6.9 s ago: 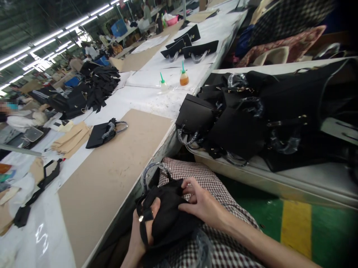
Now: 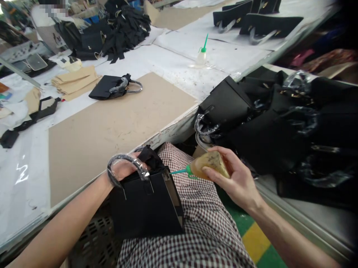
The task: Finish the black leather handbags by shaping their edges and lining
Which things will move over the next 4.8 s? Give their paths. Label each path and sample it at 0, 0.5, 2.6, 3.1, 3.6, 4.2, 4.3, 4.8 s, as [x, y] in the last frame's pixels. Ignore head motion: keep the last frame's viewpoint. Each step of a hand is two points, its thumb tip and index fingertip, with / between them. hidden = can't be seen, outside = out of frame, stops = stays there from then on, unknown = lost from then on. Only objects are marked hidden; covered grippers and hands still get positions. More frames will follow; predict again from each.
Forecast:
black leather handbag with plastic-wrapped handles: [147, 203] hidden [148, 209] [149, 211] [153, 214] [158, 218] stops
amber glue bottle with green nozzle: [208, 165] [203, 164] [210, 180] [211, 188] [237, 182] [225, 183] [222, 181] [213, 183]
right hand: [204, 168]/[210, 151] [197, 167]/[203, 150] [203, 185]/[213, 165] [203, 192]/[206, 173] [243, 191]/[230, 168] [221, 184]/[223, 168] [218, 183]/[221, 167] [207, 185]/[209, 170]

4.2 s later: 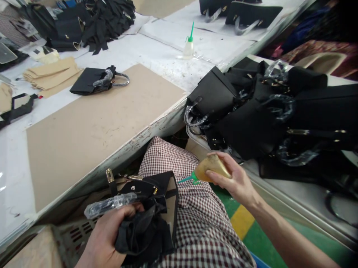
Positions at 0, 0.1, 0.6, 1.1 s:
amber glue bottle with green nozzle: [211, 169] [209, 168] [200, 170] [232, 159]
right hand: [207, 171]/[210, 156] [204, 170]/[208, 155] [195, 173]/[197, 158] [236, 154]/[226, 153]

